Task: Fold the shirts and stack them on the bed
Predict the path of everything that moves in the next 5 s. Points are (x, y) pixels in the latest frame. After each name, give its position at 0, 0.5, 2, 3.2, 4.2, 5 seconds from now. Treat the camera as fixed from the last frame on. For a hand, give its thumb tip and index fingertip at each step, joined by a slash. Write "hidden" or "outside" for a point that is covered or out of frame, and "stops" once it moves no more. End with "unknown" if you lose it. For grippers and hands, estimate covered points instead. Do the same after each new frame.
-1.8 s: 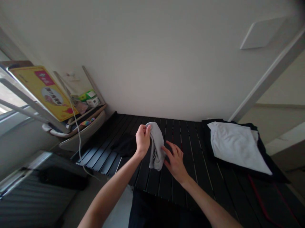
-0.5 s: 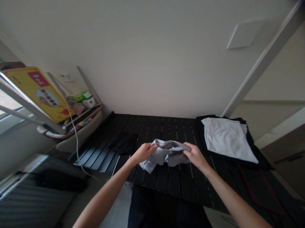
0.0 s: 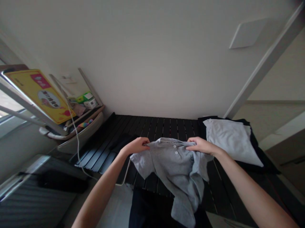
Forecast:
grey polo shirt: (175, 171) (166, 158) (169, 160) (168, 164) (172, 166) (176, 163)
left hand: (150, 149)/(150, 148) (148, 133)/(149, 126) (164, 152)/(162, 143) (149, 140)/(148, 137) (159, 138)/(157, 131) (166, 149)/(163, 140)
right hand: (187, 149)/(188, 148) (185, 130)/(184, 124) (174, 173)/(170, 160) (144, 204)/(143, 179) (158, 207)/(149, 191) (165, 176)/(164, 170)

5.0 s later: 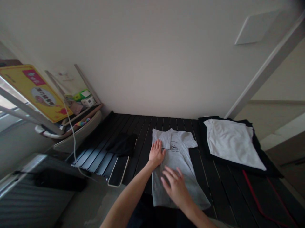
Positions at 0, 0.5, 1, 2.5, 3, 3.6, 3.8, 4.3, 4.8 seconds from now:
grey polo shirt: (175, 165) (174, 168) (168, 168) (165, 166) (168, 186) (168, 176) (168, 177) (177, 181) (234, 135)
left hand: (165, 150)/(162, 141) (167, 151)/(165, 142) (163, 151)/(162, 141) (160, 212)/(166, 186) (158, 221)/(166, 221) (160, 164)/(157, 152) (161, 174)/(162, 162) (172, 181)/(176, 167) (225, 148)/(223, 131)
right hand: (163, 179)/(162, 172) (180, 146)/(184, 141) (158, 150)/(158, 148) (179, 206)/(172, 194) (186, 220)/(179, 227) (174, 165)/(175, 153) (172, 176)/(173, 163) (188, 179)/(179, 168) (238, 139)/(240, 130)

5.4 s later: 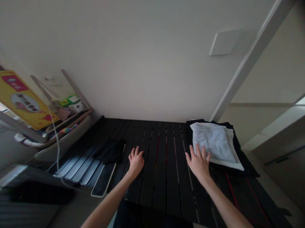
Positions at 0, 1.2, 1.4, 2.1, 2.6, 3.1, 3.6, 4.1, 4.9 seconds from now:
black Sunday Funday T-shirt: (110, 151) (154, 181) (151, 171) (154, 180) (153, 172) (154, 183) (153, 183) (155, 200) (150, 161)
left hand: (141, 158)/(143, 151) (149, 162)/(151, 163) (145, 155)/(147, 154) (150, 165)/(153, 167) (139, 152)/(140, 158) (149, 176)/(155, 156) (123, 168)/(132, 165) (123, 165)/(130, 164) (143, 160)/(144, 151)
right hand: (188, 154)/(190, 147) (161, 172)/(161, 161) (156, 185)/(153, 162) (158, 162)/(162, 170) (167, 157)/(162, 156) (155, 163)/(153, 162) (165, 174)/(168, 176) (167, 159)/(168, 161) (164, 161)/(159, 155)

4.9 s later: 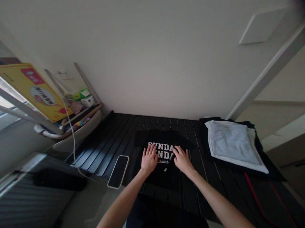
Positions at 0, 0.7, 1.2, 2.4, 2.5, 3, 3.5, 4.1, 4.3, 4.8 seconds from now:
black Sunday Funday T-shirt: (163, 157) (163, 159) (163, 158) (163, 160) (163, 160) (166, 161) (171, 162) (170, 162) (166, 161) (161, 160)
left hand: (157, 155)/(157, 147) (156, 156)/(157, 147) (157, 156)/(157, 147) (142, 145)/(141, 140) (141, 144)/(141, 140) (152, 137)/(153, 131) (162, 149)/(160, 141) (163, 149)/(160, 139) (160, 148)/(157, 138) (161, 149)/(161, 141)
right hand: (178, 158)/(172, 152) (165, 166)/(165, 163) (171, 167)/(170, 166) (140, 212)/(137, 182) (135, 214)/(133, 185) (148, 201)/(147, 181) (151, 195)/(150, 176) (182, 147)/(187, 143) (172, 144)/(177, 136) (166, 157)/(164, 147)

